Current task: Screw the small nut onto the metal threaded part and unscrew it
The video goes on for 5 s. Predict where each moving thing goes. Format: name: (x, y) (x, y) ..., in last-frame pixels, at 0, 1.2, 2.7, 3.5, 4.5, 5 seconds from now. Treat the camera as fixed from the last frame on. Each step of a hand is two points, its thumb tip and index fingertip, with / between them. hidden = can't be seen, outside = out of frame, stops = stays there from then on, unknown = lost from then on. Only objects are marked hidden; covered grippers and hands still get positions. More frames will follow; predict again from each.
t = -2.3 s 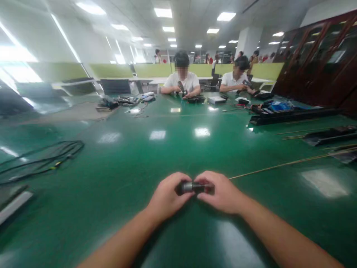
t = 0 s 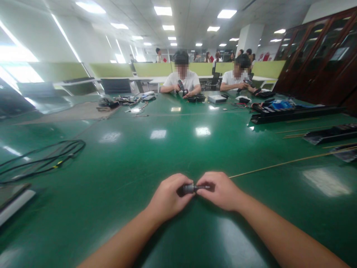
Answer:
small nut: (197, 188) (199, 187) (202, 184) (204, 182) hidden hidden
left hand: (193, 192)/(192, 187) (190, 192)/(191, 186) (187, 190)/(188, 183) (187, 188)/(187, 182) unknown
right hand: (199, 192)/(197, 190) (201, 192)/(200, 190) (203, 187)/(203, 185) stops

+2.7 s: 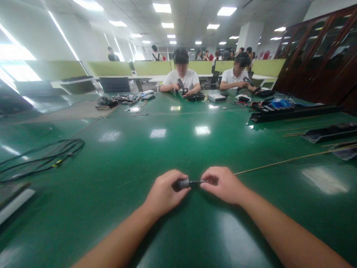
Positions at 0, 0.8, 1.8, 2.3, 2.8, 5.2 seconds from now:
metal threaded part with cylindrical body: (186, 183) (184, 182) hidden hidden outside hidden
right hand: (202, 185)/(202, 184) (204, 184)/(203, 182) (203, 183)/(202, 181) (202, 184)/(202, 183) (202, 188)/(202, 186) (201, 199)/(198, 190)

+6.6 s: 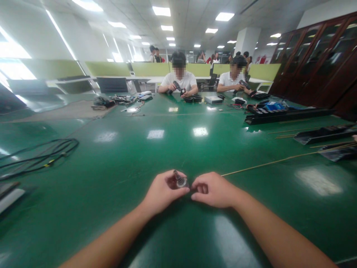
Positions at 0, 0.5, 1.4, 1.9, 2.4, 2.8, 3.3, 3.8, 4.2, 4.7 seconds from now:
metal threaded part with cylindrical body: (180, 181) (182, 180) (186, 187) stops
left hand: (190, 190)/(186, 180) (187, 186)/(189, 176) (192, 194)/(191, 185) (193, 194)/(191, 186) (194, 195)/(192, 186) (194, 193)/(192, 185) (193, 193)/(192, 185) (193, 193)/(192, 184) (192, 192)/(191, 182) (191, 191)/(189, 181)
right hand: (192, 199)/(193, 194) (195, 190)/(194, 187) (197, 190)/(193, 184) (197, 191)/(194, 187) (197, 192)/(194, 190) (196, 192)/(194, 190) (197, 191)/(193, 187) (196, 190)/(193, 188) stops

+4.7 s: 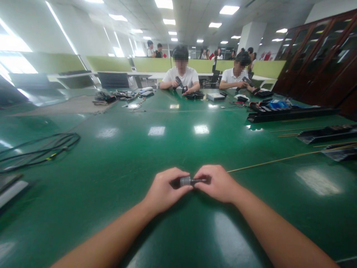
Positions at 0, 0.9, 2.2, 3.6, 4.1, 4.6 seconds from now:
metal threaded part with cylindrical body: (187, 181) (186, 179) (184, 177) hidden hidden outside
right hand: (197, 184)/(195, 183) (198, 184)/(197, 182) (201, 180)/(200, 179) (201, 178)/(200, 176) (199, 180)/(199, 177) (198, 184)/(199, 181)

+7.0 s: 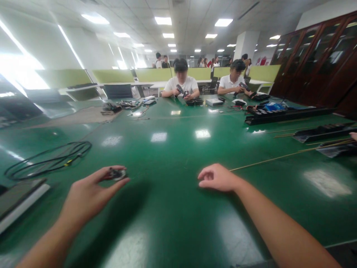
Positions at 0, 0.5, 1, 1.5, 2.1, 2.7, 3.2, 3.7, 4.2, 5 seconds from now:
right hand: (200, 187)/(199, 181) (200, 182)/(199, 178) (199, 182)/(194, 174) (198, 182)/(194, 176) (198, 181)/(196, 178) (199, 181)/(197, 179) (199, 182)/(198, 180) (198, 182)/(198, 179) (199, 180)/(199, 179) (200, 178)/(201, 177)

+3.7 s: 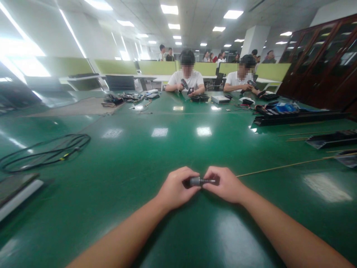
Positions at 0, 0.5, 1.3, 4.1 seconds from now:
metal threaded part with cylindrical body: (196, 181) (195, 180) (194, 179) outside
left hand: (199, 186)/(201, 179) (199, 186)/(200, 178) (197, 184)/(198, 176) (149, 224)/(158, 209)

